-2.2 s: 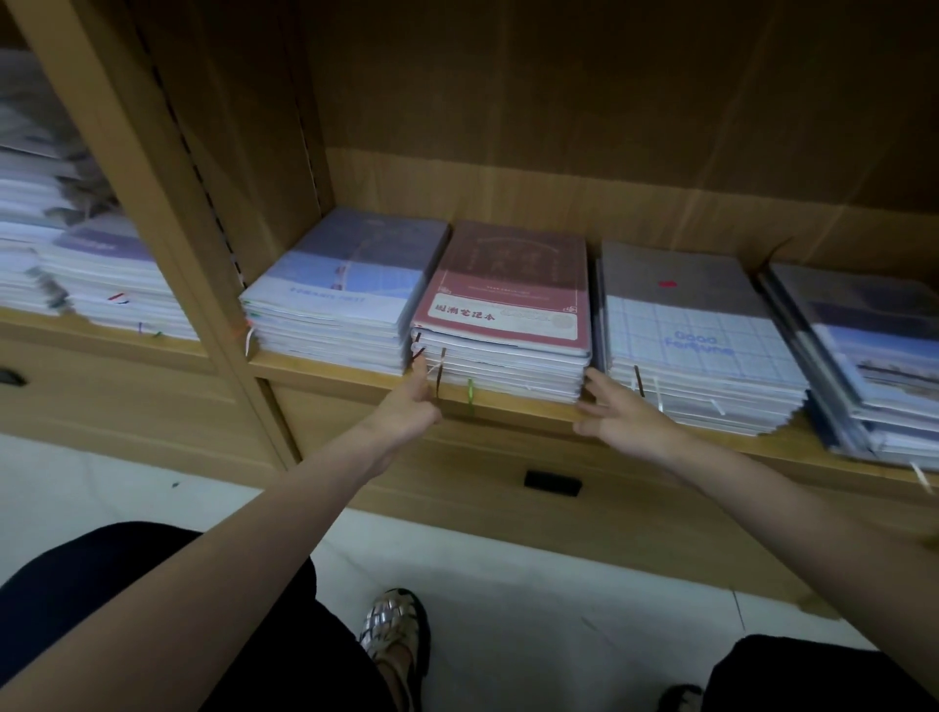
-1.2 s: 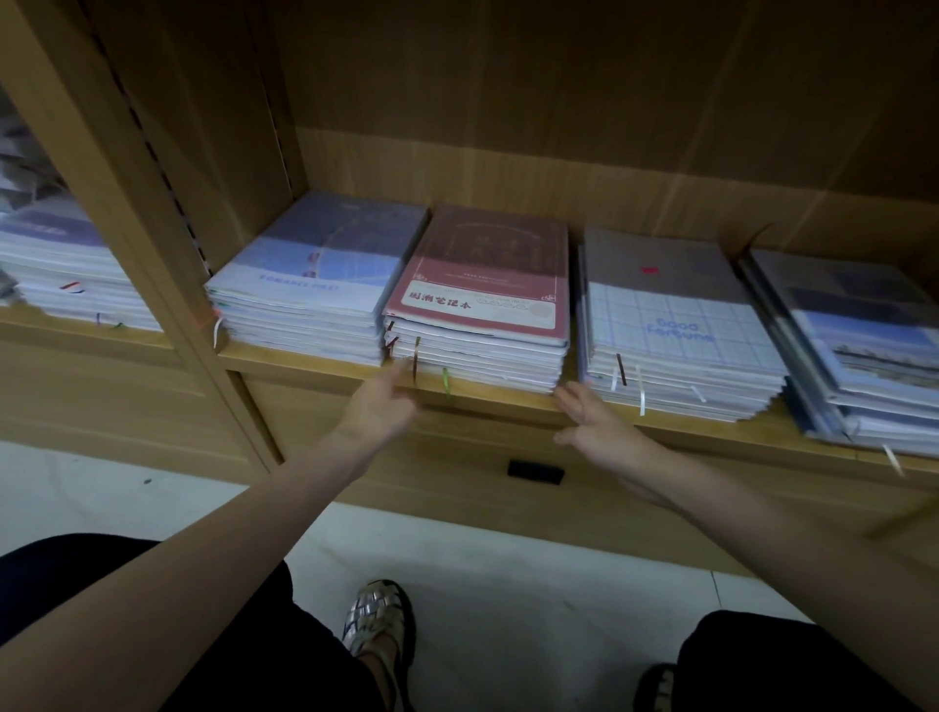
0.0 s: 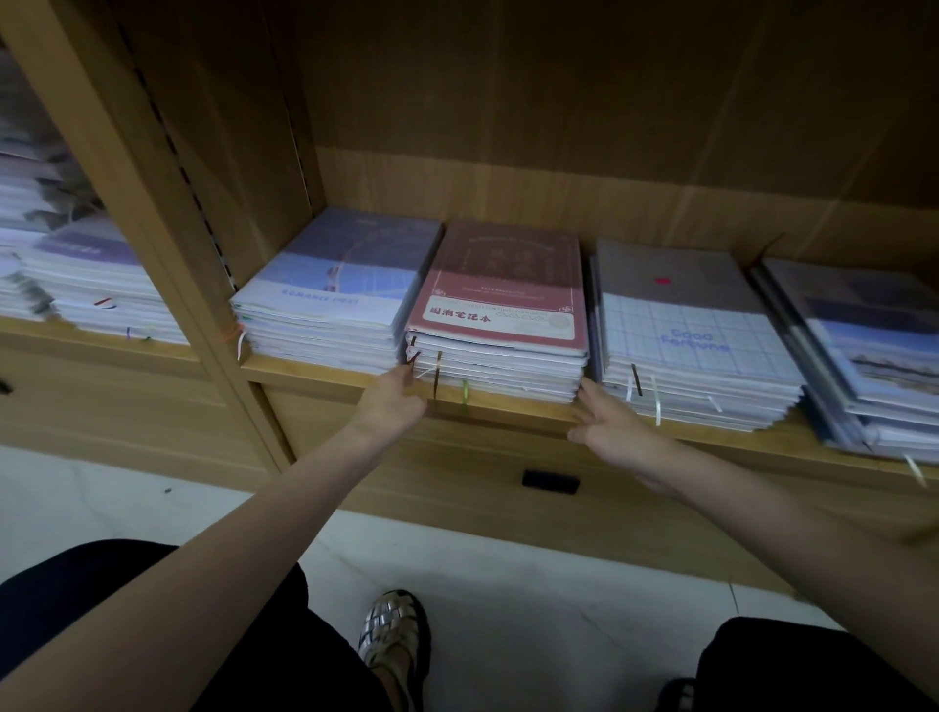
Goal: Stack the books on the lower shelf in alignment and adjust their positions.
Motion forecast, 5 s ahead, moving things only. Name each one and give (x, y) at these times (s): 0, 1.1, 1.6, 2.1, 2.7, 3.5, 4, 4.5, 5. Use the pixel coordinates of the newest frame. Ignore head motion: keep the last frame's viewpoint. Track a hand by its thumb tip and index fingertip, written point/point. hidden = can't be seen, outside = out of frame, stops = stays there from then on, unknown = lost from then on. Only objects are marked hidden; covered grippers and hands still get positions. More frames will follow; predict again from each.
left hand: (417, 401)/(417, 361) (874, 460)/(857, 378) (880, 442)/(838, 353) (832, 444)/(815, 363) (811, 435)/(805, 414) (813, 436)/(800, 411) (803, 432)/(799, 406) (809, 428)/(802, 403) (849, 423)/(831, 383)
right hand: (565, 432)/(573, 371) outside (906, 444)/outside outside outside outside outside outside outside

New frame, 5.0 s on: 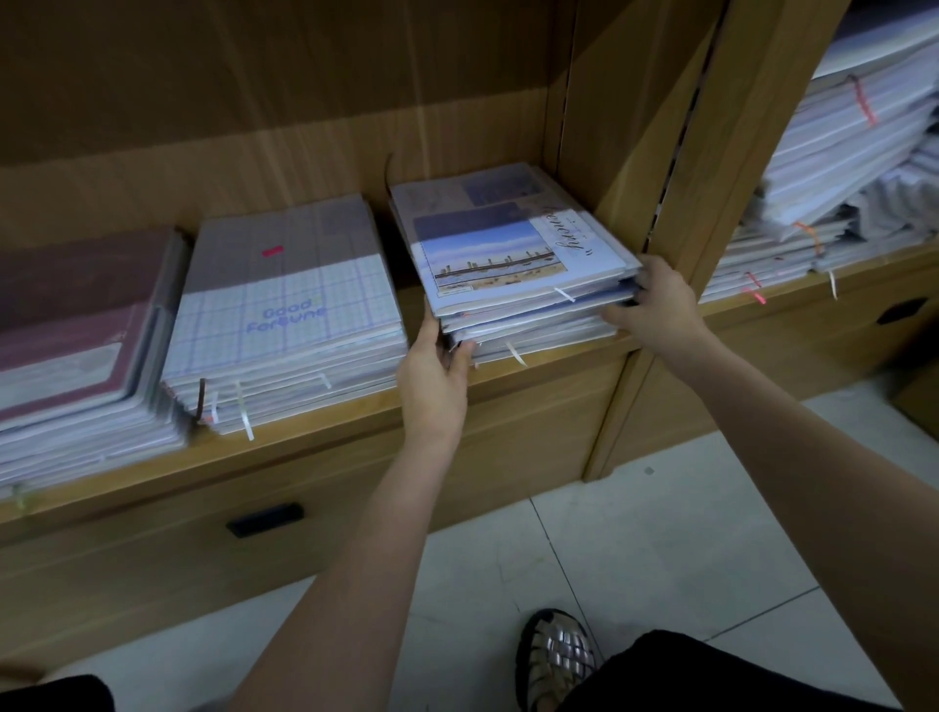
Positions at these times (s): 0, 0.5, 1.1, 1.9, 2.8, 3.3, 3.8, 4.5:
left hand: (470, 340)/(450, 304) (476, 327)/(418, 272) (481, 307)/(443, 266) (478, 302)/(442, 258) (476, 324)/(433, 275) (464, 313)/(425, 267) (456, 329)/(428, 268) (464, 326)/(435, 265)
right hand: (596, 313)/(622, 263) (581, 297)/(625, 245) (585, 267)/(619, 232) (601, 268)/(616, 233) (582, 283)/(602, 231) (583, 274)/(599, 232) (594, 298)/(609, 242) (583, 312)/(606, 235)

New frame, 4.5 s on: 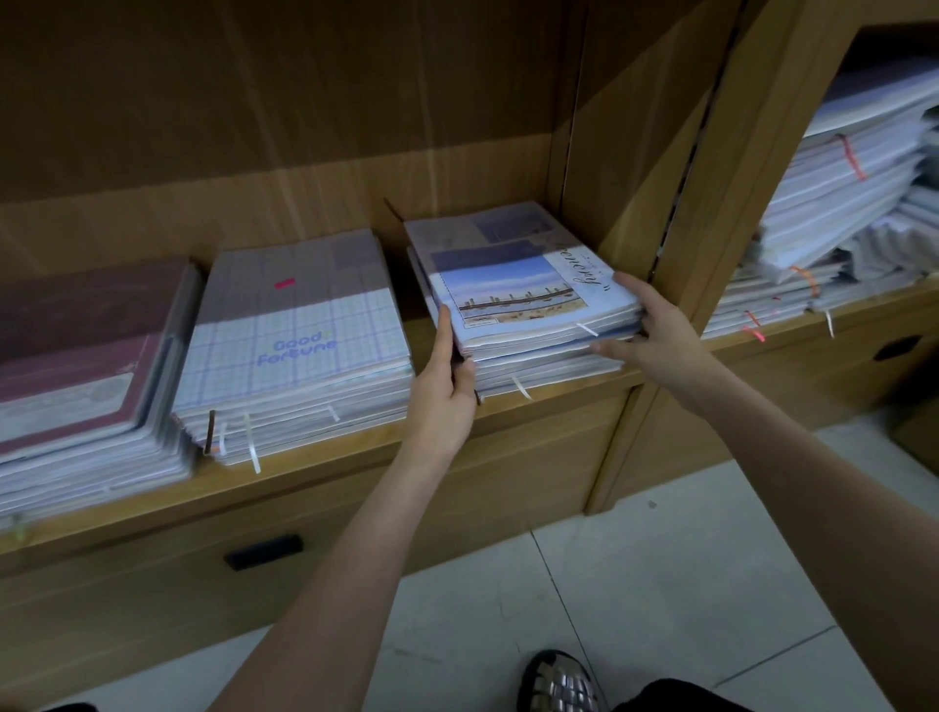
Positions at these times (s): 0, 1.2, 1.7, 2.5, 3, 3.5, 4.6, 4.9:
left hand: (471, 360)/(444, 301) (463, 371)/(449, 319) (468, 380)/(453, 340) (459, 379)/(453, 355) (471, 414)/(464, 375) (470, 397)/(442, 332) (479, 385)/(440, 308) (476, 394)/(442, 320)
right hand: (587, 348)/(609, 274) (601, 348)/(604, 292) (598, 338)/(605, 318) (609, 342)/(631, 316) (587, 377)/(607, 340) (603, 360)/(627, 299) (610, 308)/(621, 283) (605, 315)/(616, 287)

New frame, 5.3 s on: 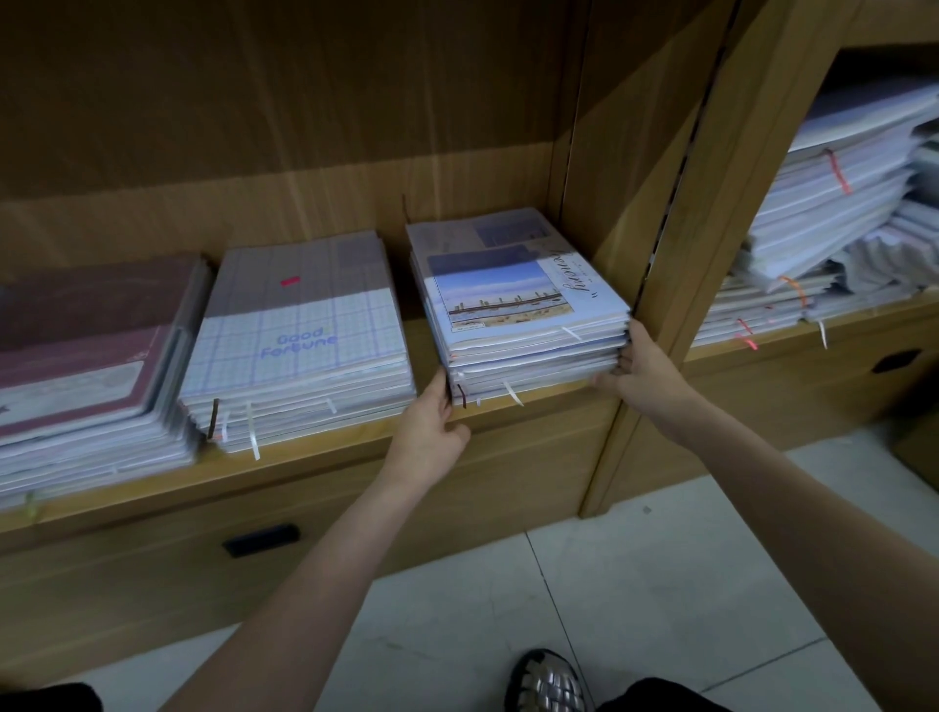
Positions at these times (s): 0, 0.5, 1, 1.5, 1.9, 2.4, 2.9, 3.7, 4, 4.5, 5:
left hand: (464, 435)/(448, 363) (472, 425)/(460, 361) (463, 388)/(441, 341) (456, 371)/(443, 332) (453, 384)/(425, 330) (470, 412)/(451, 329) (479, 385)/(454, 310) (460, 333)/(449, 298) (482, 375)/(452, 302) (479, 386)/(449, 297) (469, 392)/(446, 340)
right hand: (587, 381)/(605, 319) (590, 380)/(608, 322) (600, 366)/(605, 329) (606, 332)/(598, 325) (601, 335)/(602, 318) (602, 348)/(615, 278) (596, 357)/(614, 281) (615, 344)/(617, 285) (590, 355)/(611, 284) (599, 358)/(615, 284) (639, 369)/(632, 342)

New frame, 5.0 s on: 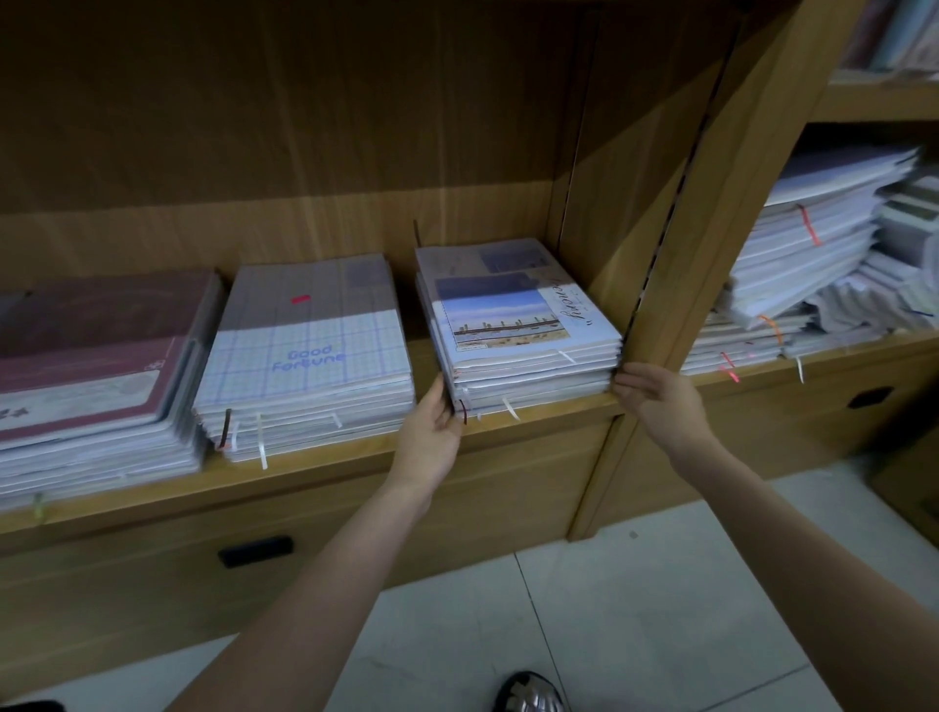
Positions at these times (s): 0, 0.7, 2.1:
left hand: (468, 412)/(448, 361) (456, 437)/(456, 383) (233, 462)/(217, 394)
right hand: (628, 396)/(622, 370) (617, 416)/(617, 368) (399, 390)/(364, 358)

